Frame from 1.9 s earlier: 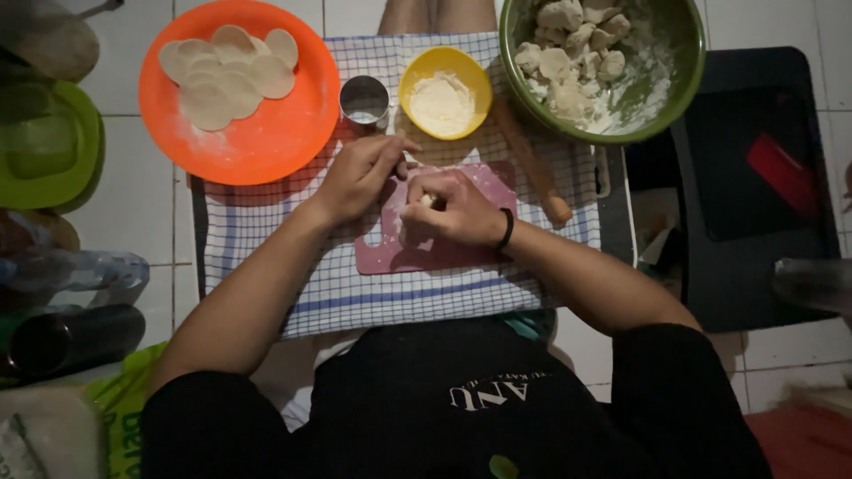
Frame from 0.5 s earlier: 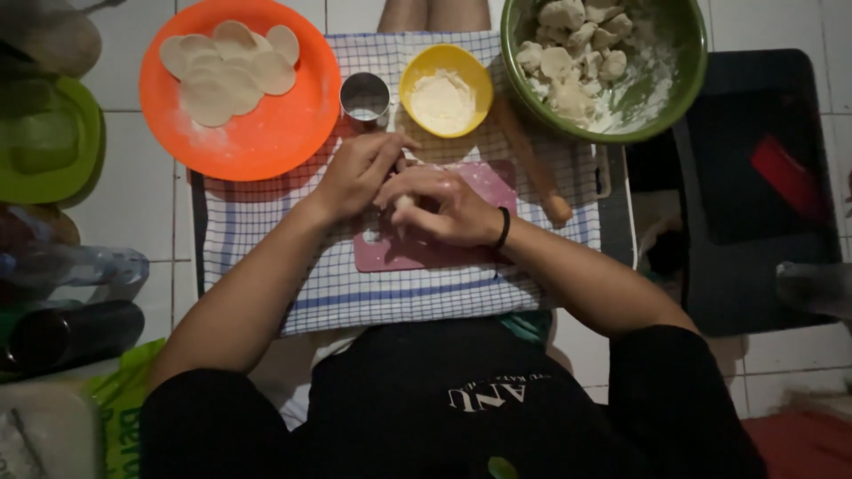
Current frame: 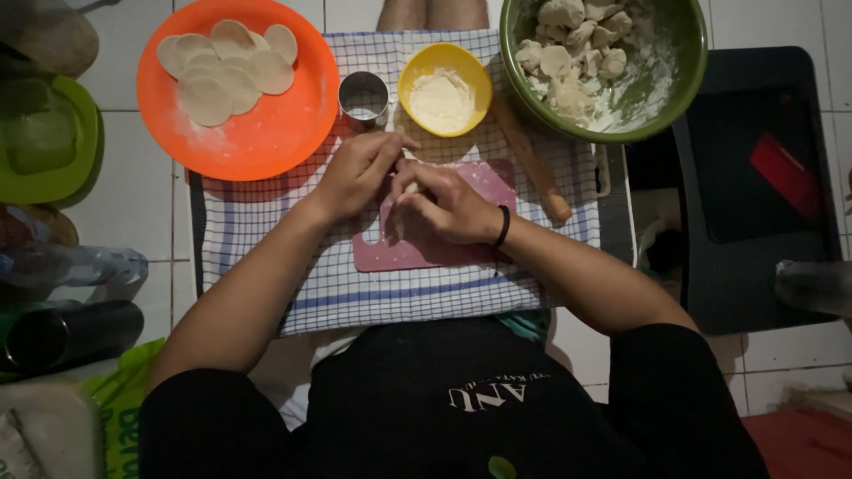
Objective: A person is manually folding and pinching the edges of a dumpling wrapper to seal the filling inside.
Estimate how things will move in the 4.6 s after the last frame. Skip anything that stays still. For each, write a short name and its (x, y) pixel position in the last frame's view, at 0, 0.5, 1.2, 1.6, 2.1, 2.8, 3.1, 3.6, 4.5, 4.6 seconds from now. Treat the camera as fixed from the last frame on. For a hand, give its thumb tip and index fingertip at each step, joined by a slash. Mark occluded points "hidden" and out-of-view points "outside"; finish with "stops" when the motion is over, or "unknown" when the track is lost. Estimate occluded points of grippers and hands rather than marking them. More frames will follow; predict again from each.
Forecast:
small piece of white dough: (411, 190) hidden hidden (397, 205) (417, 199) (443, 193) (415, 186) (411, 191) (404, 199) (401, 213)
left hand: (396, 139)/(416, 155) (397, 141)/(415, 159) (399, 139)/(411, 166) (401, 139)/(411, 169) (398, 139)/(413, 162) (398, 142)/(413, 163) (401, 139)/(406, 171) (396, 139)/(414, 152) (401, 144)/(415, 156) (396, 143)/(409, 158)
right hand: (398, 199)/(395, 198) (400, 214)/(435, 239) (391, 209)/(381, 200) (395, 209)/(381, 202) (398, 201)/(380, 187) (457, 141)/(411, 193) (399, 211)/(395, 181) (399, 190)/(382, 195) (395, 210)/(382, 205) (390, 234)/(382, 219)

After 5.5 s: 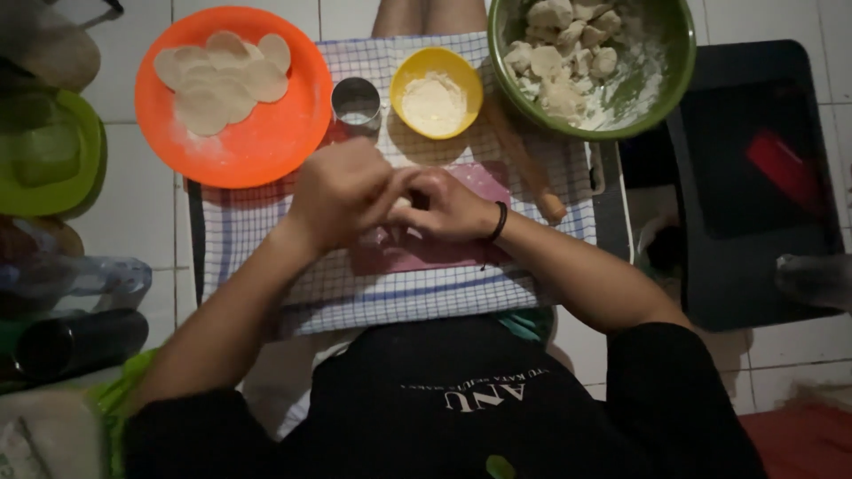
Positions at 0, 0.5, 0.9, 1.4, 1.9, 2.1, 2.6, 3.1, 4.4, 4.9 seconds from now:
small piece of white dough: (400, 203) (400, 197) (407, 194) (402, 195) (404, 194) (405, 192) (409, 186) hidden hidden hidden
left hand: (410, 169)/(376, 192) (486, 282)/(477, 289) (479, 307)/(475, 299) (520, 330)/(515, 303) (391, 127)/(375, 151) (390, 123)/(381, 146) (382, 108)/(394, 148) (382, 116)/(404, 148) (381, 110)/(405, 143) (389, 116)/(407, 141)
right hand: (385, 217)/(393, 213) (384, 222)/(376, 201) (389, 215)/(383, 197) (386, 214)/(381, 194) (399, 205)/(383, 196) (403, 200)/(395, 200) (398, 205)/(398, 209) (411, 193)/(436, 227) (389, 203)/(375, 193) (399, 194)/(380, 181)

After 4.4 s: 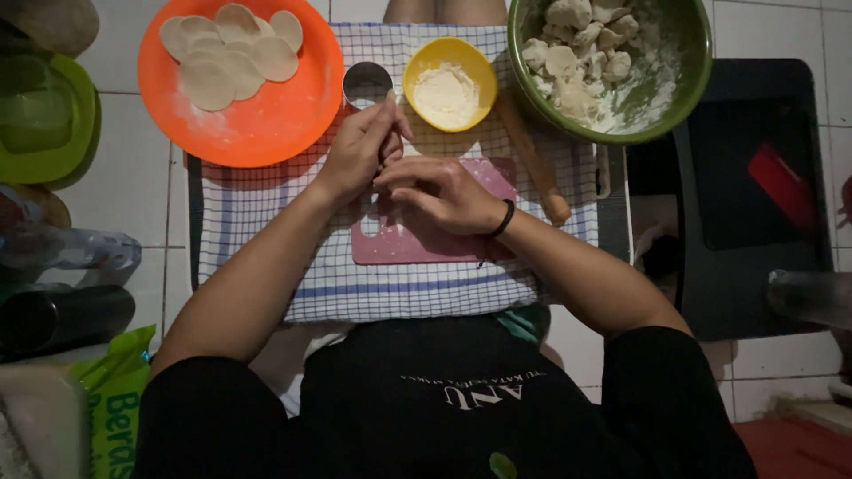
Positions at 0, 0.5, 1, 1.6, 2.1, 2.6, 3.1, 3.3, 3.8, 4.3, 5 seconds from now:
small piece of white dough: hidden hidden (444, 150) (435, 144) (432, 149) (431, 142) (426, 150) (426, 150) (432, 144) (429, 139) (425, 150)
left hand: (385, 101)/(408, 136) (394, 108)/(410, 134) (437, 154)/(444, 133) (436, 152)/(436, 137) (433, 153)/(434, 137) (430, 140)/(434, 131) (431, 157)/(436, 141) (425, 156)/(429, 144) (426, 139)/(435, 135) (429, 143)/(432, 135) (426, 155)/(425, 151)
right hand: (391, 195)/(378, 184) (402, 186)/(383, 173) (430, 165)/(447, 103) (432, 167)/(442, 122) (430, 166)/(430, 136) (421, 162)/(425, 123) (428, 162)/(421, 141) (429, 161)/(421, 140) (420, 164)/(429, 124) (430, 157)/(433, 118) (428, 160)/(420, 136)

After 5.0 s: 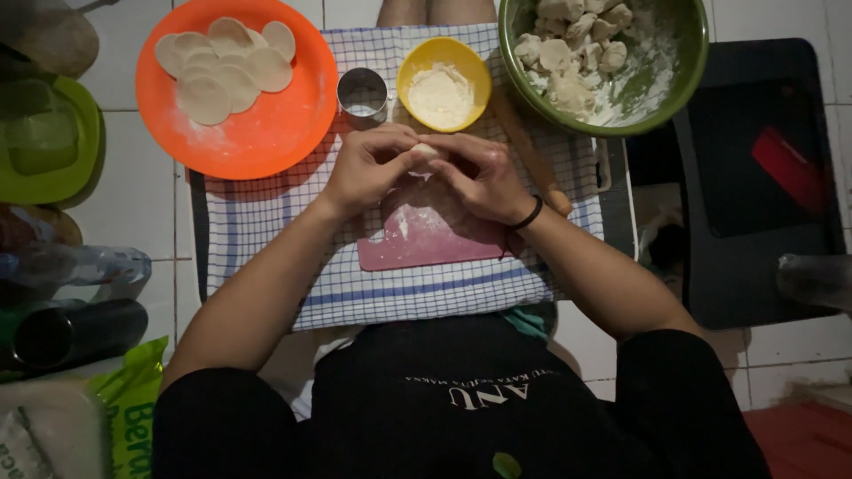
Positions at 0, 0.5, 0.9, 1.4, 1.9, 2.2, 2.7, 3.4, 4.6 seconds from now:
left hand: (426, 158)/(424, 154) (429, 152)/(433, 145) (429, 145)/(434, 141) (426, 148)/(431, 145) (425, 151)/(432, 150) (426, 149)/(435, 147) (431, 162)/(432, 145) (424, 143)/(431, 137) (433, 164)/(430, 149)
right hand: (427, 163)/(418, 139) (427, 161)/(424, 136) (427, 159)/(427, 125) (421, 170)/(417, 125) (425, 166)/(426, 140) (429, 155)/(423, 128) (425, 165)/(423, 131) (431, 155)/(435, 137) (430, 169)/(430, 156)

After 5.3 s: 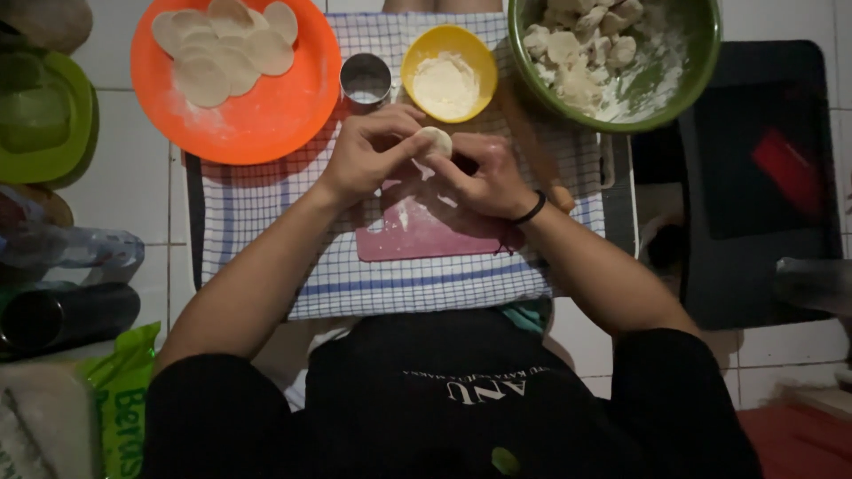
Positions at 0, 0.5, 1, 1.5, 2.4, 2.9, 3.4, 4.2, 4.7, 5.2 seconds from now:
left hand: (433, 141)/(430, 142) (430, 136)/(435, 139) (416, 126)/(430, 133) (419, 132)/(430, 129) (423, 141)/(435, 143) (438, 146)/(436, 146) (427, 129)/(430, 125) (441, 147)/(436, 140) (437, 141)/(435, 135) (432, 136)/(430, 134)
right hand: (426, 159)/(450, 174) (430, 157)/(450, 175) (434, 168)/(435, 171) (434, 170)/(436, 170) (440, 163)/(432, 158) (428, 166)/(452, 179) (429, 154)/(447, 170) (433, 165)/(448, 167) (429, 164)/(453, 177) (421, 169)/(444, 175)

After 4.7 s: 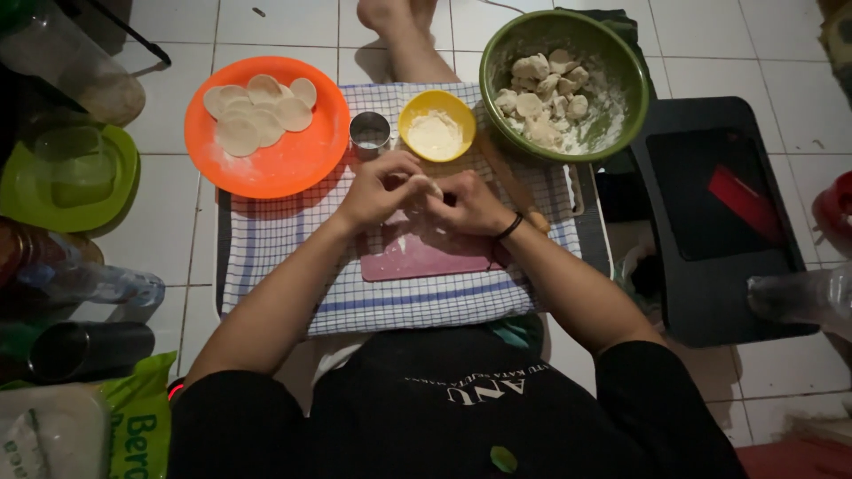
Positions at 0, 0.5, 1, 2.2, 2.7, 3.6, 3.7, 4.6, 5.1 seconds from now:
small piece of white dough: (426, 188) (424, 186) (428, 186) (420, 177) (430, 178) (423, 179) (420, 181) (422, 173) (424, 170)
left hand: (426, 184)/(425, 180) (422, 180)/(420, 178) (432, 194)/(430, 180) (427, 179)/(422, 176) (426, 170)/(427, 172) (422, 171)/(422, 170) (424, 167)/(423, 169) (427, 174)/(422, 168) (421, 163)/(414, 162)
right hand: (420, 203)/(442, 214) (414, 205)/(434, 211) (426, 204)/(452, 214) (426, 197)/(433, 206) (426, 194)/(443, 209) (422, 195)/(439, 206) (418, 197)/(436, 208) (422, 191)/(438, 197) (426, 179)/(430, 171)

